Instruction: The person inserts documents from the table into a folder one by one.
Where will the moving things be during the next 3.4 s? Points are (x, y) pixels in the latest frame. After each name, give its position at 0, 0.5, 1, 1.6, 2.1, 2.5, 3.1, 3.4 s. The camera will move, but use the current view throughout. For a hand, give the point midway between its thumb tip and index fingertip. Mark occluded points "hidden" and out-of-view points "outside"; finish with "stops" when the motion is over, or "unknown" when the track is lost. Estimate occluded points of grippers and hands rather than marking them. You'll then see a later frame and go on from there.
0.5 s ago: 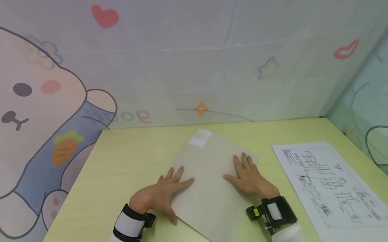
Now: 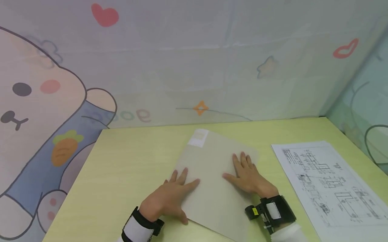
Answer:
translucent beige folder: (213, 181) (218, 179) (220, 178) (220, 177) (220, 178) (222, 176) (220, 175) (218, 173)
left hand: (198, 194) (210, 197) (218, 200) (223, 205) (224, 206) (224, 205) (221, 204) (218, 199)
right hand: (233, 161) (232, 161) (230, 162) (229, 165) (238, 166) (250, 165) (260, 161) (262, 159)

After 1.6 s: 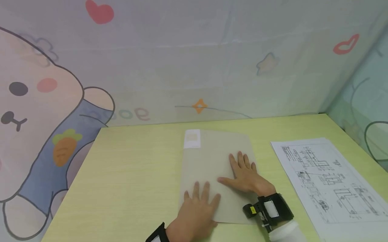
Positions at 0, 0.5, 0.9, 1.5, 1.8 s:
right hand: (228, 163) (238, 164) (250, 163) (260, 159) (262, 156)

